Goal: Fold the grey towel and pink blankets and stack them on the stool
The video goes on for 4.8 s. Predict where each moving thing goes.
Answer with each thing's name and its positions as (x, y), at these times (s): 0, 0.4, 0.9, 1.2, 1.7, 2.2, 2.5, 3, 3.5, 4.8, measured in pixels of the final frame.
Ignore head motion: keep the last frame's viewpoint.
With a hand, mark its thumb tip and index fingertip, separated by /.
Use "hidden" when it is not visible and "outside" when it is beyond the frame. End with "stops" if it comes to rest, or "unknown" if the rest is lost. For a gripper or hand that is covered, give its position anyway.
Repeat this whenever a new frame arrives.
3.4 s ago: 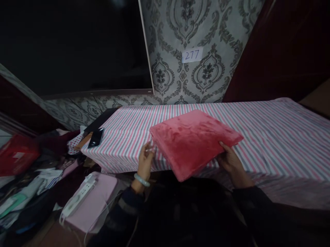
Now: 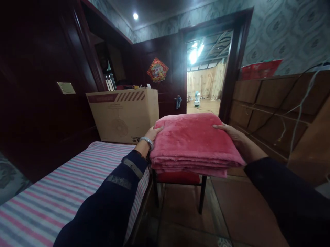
left hand: (166, 127)/(163, 126) (164, 125)/(161, 122) (162, 125)/(158, 120) (162, 126)/(160, 117) (165, 121)/(161, 113) (180, 127)/(177, 122) stops
right hand: (211, 128)/(207, 126) (210, 123)/(210, 117) unknown

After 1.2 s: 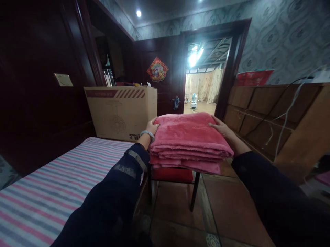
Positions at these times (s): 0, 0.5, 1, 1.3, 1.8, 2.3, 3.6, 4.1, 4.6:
left hand: (161, 124)/(160, 115) (165, 120)/(161, 111) (178, 126)/(175, 121) stops
right hand: (207, 122)/(208, 114) (202, 116)/(206, 109) (188, 124)/(189, 120) (187, 124)/(189, 120) (178, 123)/(179, 120) (199, 138)/(194, 121) unknown

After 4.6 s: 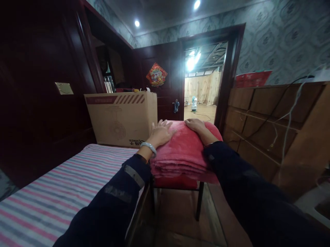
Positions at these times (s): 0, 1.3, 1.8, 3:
left hand: (176, 129)/(172, 123) (172, 141)/(169, 129) (169, 144)/(169, 132) (157, 154)/(157, 140)
right hand: (185, 119)/(185, 123) (214, 137)/(213, 127) (218, 143)/(217, 133) (233, 153)/(233, 141)

